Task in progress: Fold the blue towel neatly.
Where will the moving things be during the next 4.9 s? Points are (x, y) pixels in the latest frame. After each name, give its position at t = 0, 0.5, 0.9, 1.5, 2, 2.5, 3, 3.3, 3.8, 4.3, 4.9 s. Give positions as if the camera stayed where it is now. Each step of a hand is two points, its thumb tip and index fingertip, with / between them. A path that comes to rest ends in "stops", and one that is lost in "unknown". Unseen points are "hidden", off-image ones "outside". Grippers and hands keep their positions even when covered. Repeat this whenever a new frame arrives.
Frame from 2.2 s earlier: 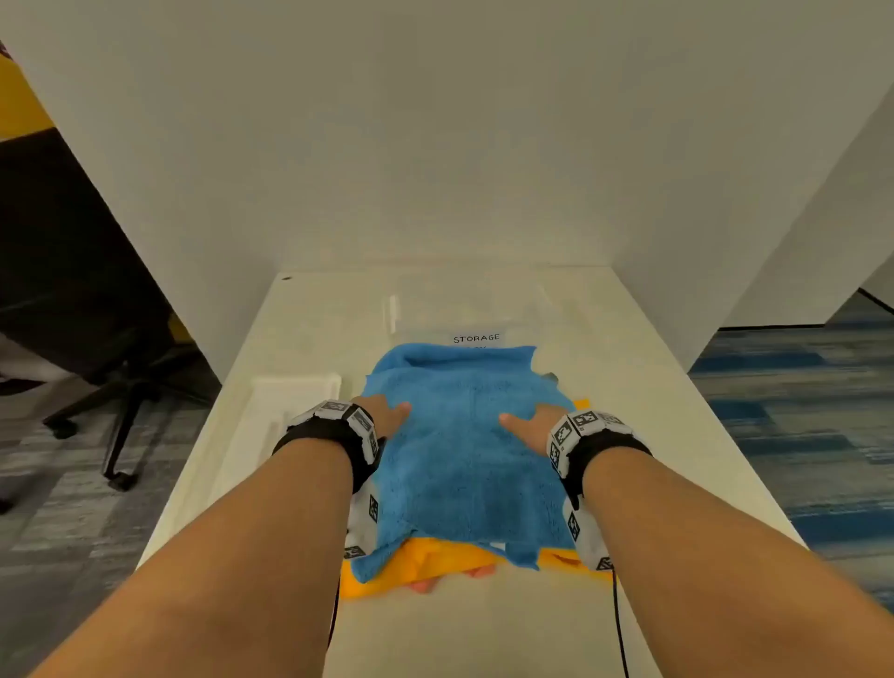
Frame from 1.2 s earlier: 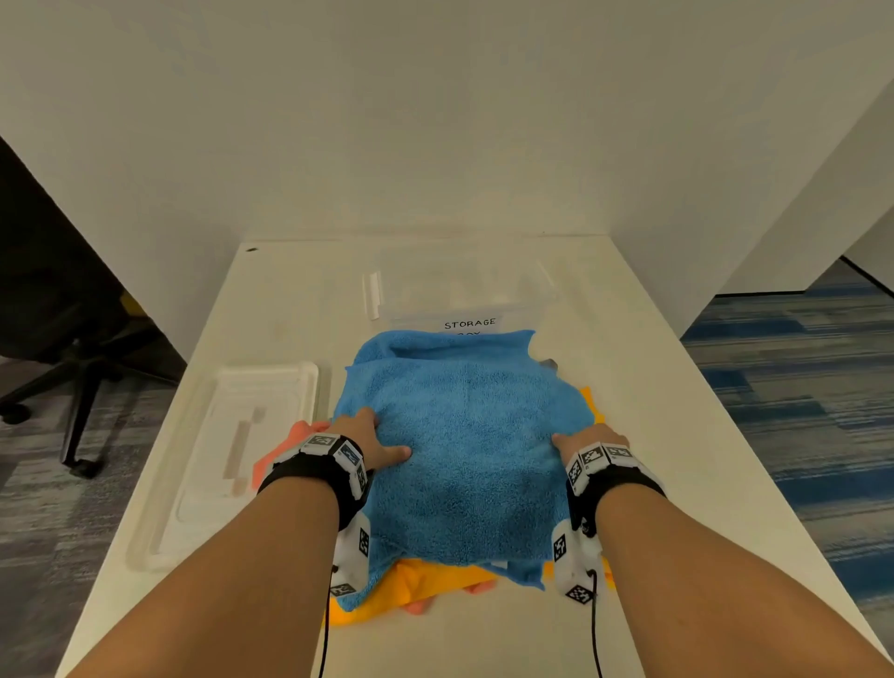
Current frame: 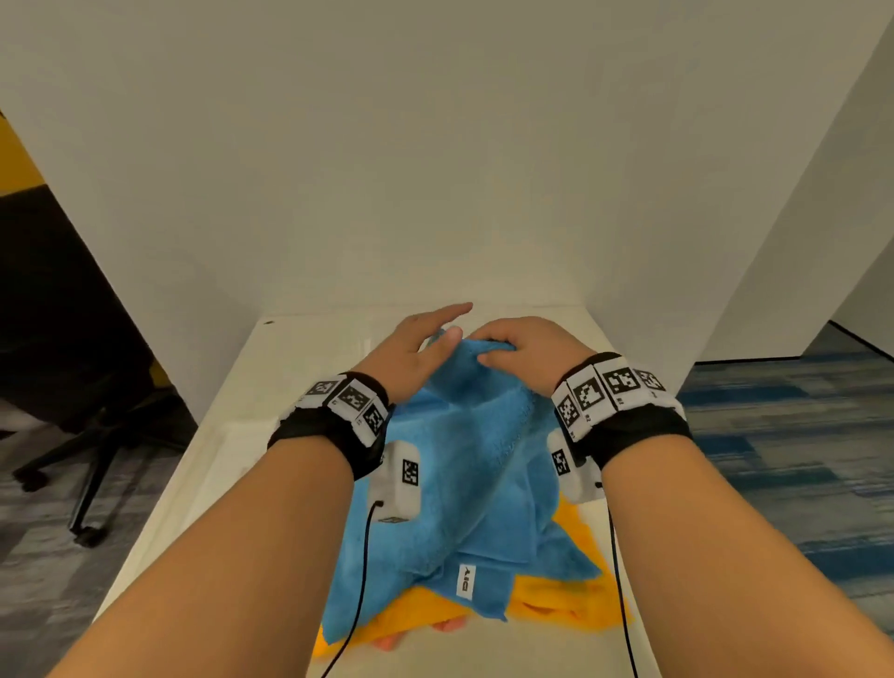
blue towel: (461, 454) (445, 436) (430, 372) (422, 303) (424, 336) (424, 360) (414, 363) (406, 370) (408, 364) (395, 340) (357, 326)
left hand: (458, 330)/(473, 312) (392, 303)/(381, 316) (273, 219)/(281, 226) (264, 203)/(273, 205) (260, 214)/(267, 221) (300, 225)/(305, 215) (388, 257)/(396, 250) (401, 267)/(402, 263) (409, 254)/(395, 252) (387, 218)/(393, 196) (337, 182)/(343, 171)
right hand: (482, 352)/(465, 348) (489, 334)/(511, 344) (553, 243)/(551, 252) (591, 205)/(579, 209) (621, 232)/(607, 236) (577, 231)/(551, 220) (455, 247)/(478, 220) (439, 268)/(452, 226) (423, 243)/(404, 237) (424, 268)/(425, 239) (413, 337)/(429, 346)

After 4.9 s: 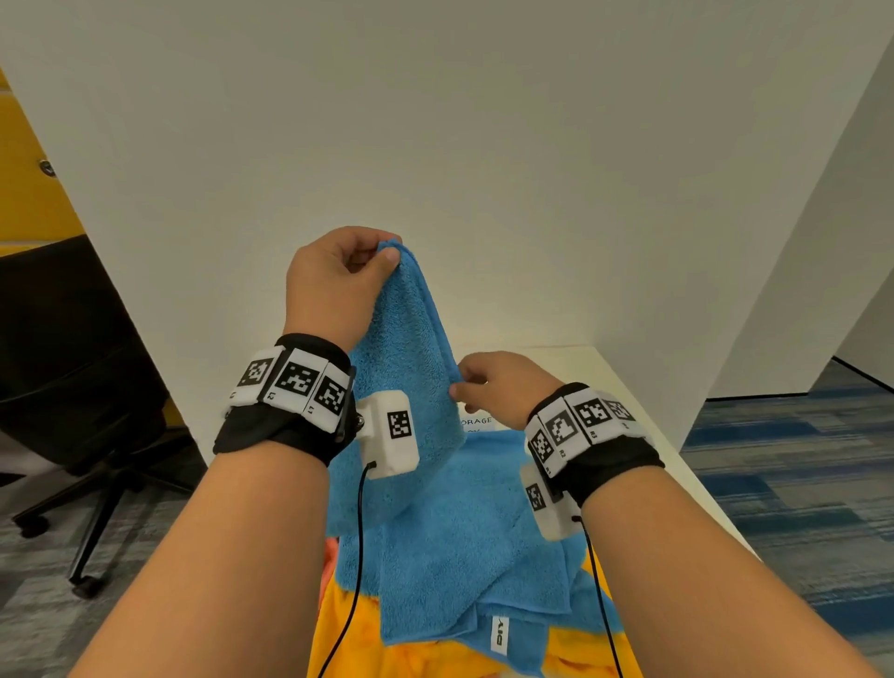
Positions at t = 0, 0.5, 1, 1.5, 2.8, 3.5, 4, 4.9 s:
blue towel: (405, 377) (454, 370) (453, 380) (445, 379) (431, 377) (425, 394) (438, 415) (463, 412)
left hand: (389, 247)/(395, 237) (357, 247)/(359, 242) (417, 271)/(407, 272) (438, 268)/(451, 255) (303, 275)/(303, 278) (259, 304)/(249, 316) (338, 311)/(321, 347) (451, 326)/(457, 332)
right hand: (450, 386)/(464, 393) (542, 236)/(540, 234) (514, 281)/(524, 247) (443, 304)/(464, 303) (548, 360)/(535, 350) (577, 339)/(592, 365) (536, 316)/(546, 344) (453, 322)/(455, 339)

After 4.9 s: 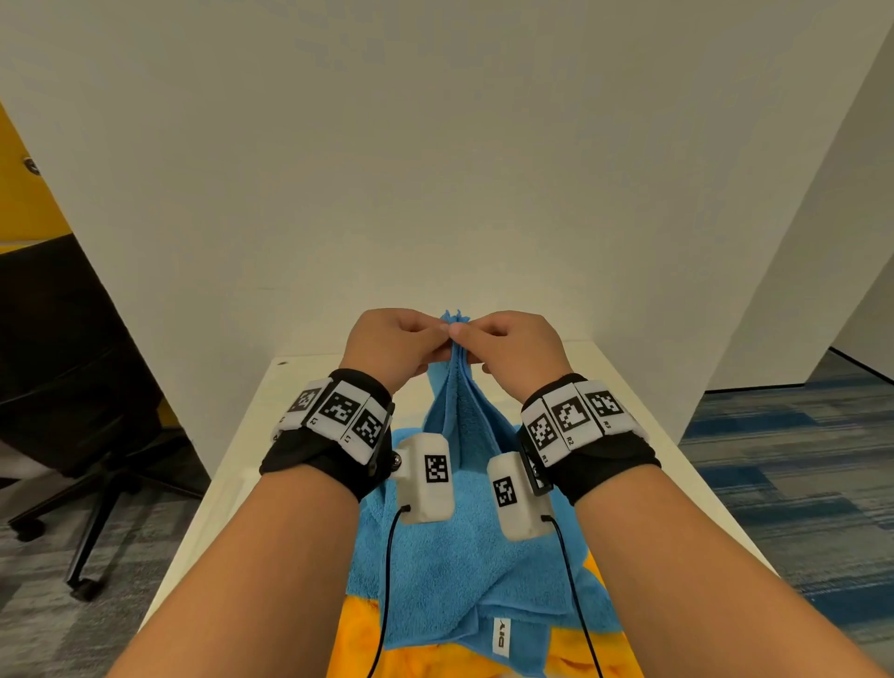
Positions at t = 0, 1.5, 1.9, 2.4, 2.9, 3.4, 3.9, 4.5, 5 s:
blue towel: (461, 412) (466, 410) (455, 408) (441, 411) (433, 415) (519, 468) (664, 528) (696, 563) (682, 569)
left hand: (447, 325)/(454, 331) (429, 368)/(413, 363) (413, 349)/(408, 348) (403, 339)/(399, 328) (390, 342)/(388, 332) (473, 405)/(472, 396) (596, 473)/(616, 484) (579, 478)/(578, 463) (480, 463)/(479, 452)
right hand: (450, 321)/(452, 338) (502, 321)/(495, 316) (509, 344)/(516, 353) (485, 404)/(488, 397) (472, 418)/(470, 418) (575, 423)/(589, 445) (718, 500)/(729, 502) (639, 597)/(642, 560) (582, 502)/(587, 502)

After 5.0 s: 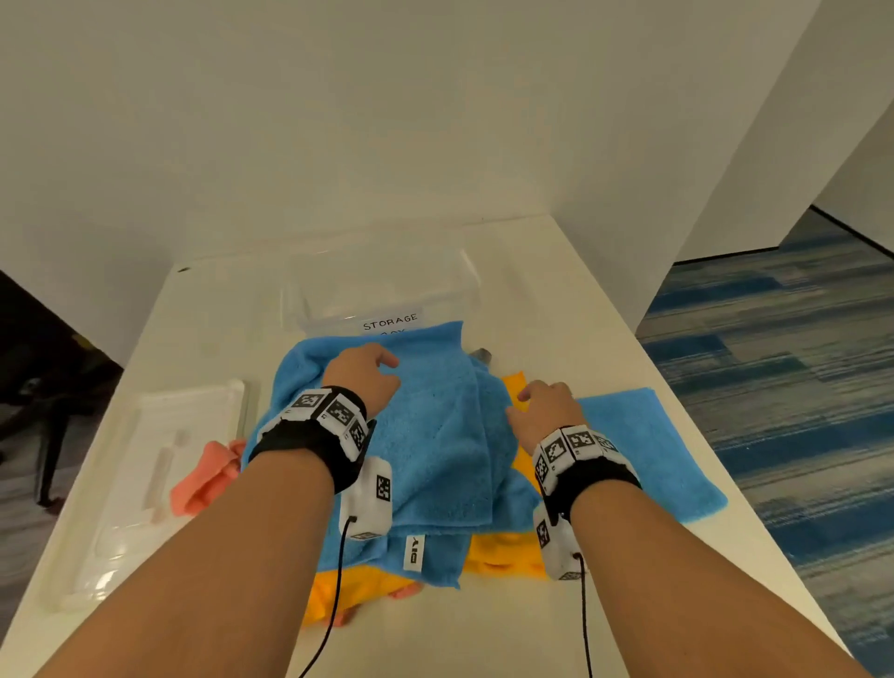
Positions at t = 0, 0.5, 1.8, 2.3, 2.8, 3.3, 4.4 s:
blue towel: (412, 426) (333, 449) (45, 537) (21, 595) (190, 523) (203, 441) (73, 531)
left hand: (392, 374)/(394, 360) (344, 445)/(344, 419) (310, 302)/(297, 343) (340, 313)/(320, 319) (312, 232)/(308, 259) (132, 170)/(113, 193) (285, 201)/(294, 196)
right hand: (512, 405)/(520, 402) (450, 418)/(473, 446) (355, 269)/(337, 276) (388, 208)/(373, 216) (425, 175)/(441, 191) (533, 91)/(548, 126) (349, 196)/(348, 203)

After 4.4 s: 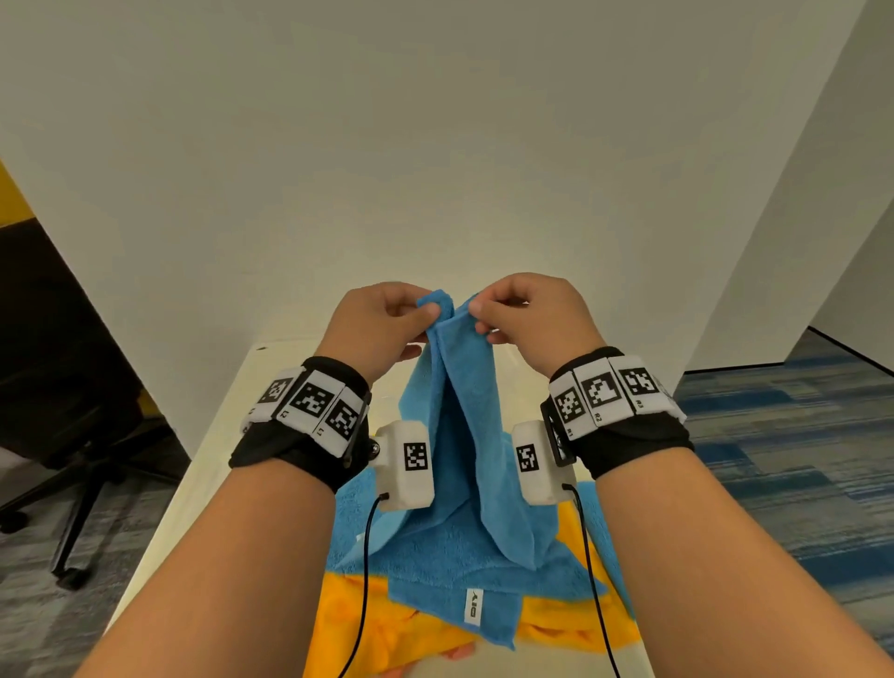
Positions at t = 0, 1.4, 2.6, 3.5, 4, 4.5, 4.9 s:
blue towel: (461, 426) (409, 391) (433, 403) (445, 394) (428, 411) (424, 405) (420, 406)
left hand: (435, 304)/(441, 301) (360, 249)/(374, 233) (407, 261)/(432, 240) (376, 276)/(379, 272) (311, 280)/(311, 267) (275, 329)/(279, 327) (265, 336)/(262, 340)
right hand: (474, 303)/(474, 307) (475, 335)/(504, 354) (465, 281)/(470, 284) (499, 351)/(488, 353) (537, 414)/(540, 424) (578, 370)/(582, 366) (575, 358)/(564, 354)

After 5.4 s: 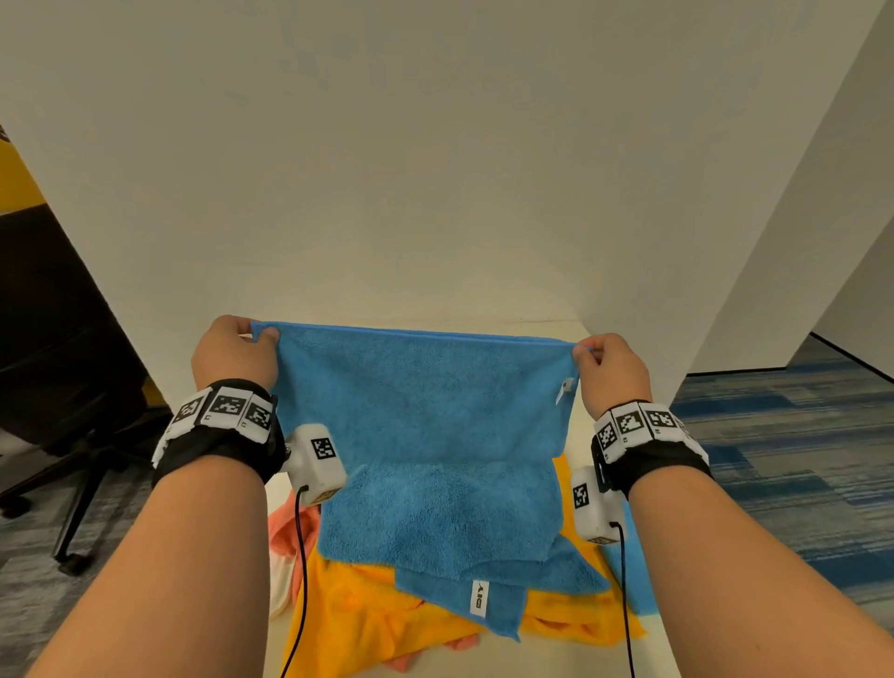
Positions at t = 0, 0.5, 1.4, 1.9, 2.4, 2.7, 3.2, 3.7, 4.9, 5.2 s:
blue towel: (426, 396) (424, 406) (454, 420) (454, 414) (453, 414) (453, 415) (447, 412) (434, 404) (429, 388) (431, 410)
left hand: (266, 326)/(253, 327) (261, 331)/(253, 342) (449, 340)/(438, 356) (446, 341)/(446, 348) (448, 338)/(447, 343) (448, 327)/(449, 342) (443, 324)/(435, 341) (408, 315)/(411, 332) (391, 315)/(385, 321) (413, 332)/(413, 333)
right hand: (584, 345)/(581, 347) (584, 335)/(580, 336) (458, 336)/(463, 333) (457, 328)/(454, 333) (455, 336)/(460, 326) (454, 334)/(460, 318) (452, 339)/(455, 308) (428, 366)/(442, 364) (484, 409)/(489, 415) (444, 344)/(451, 335)

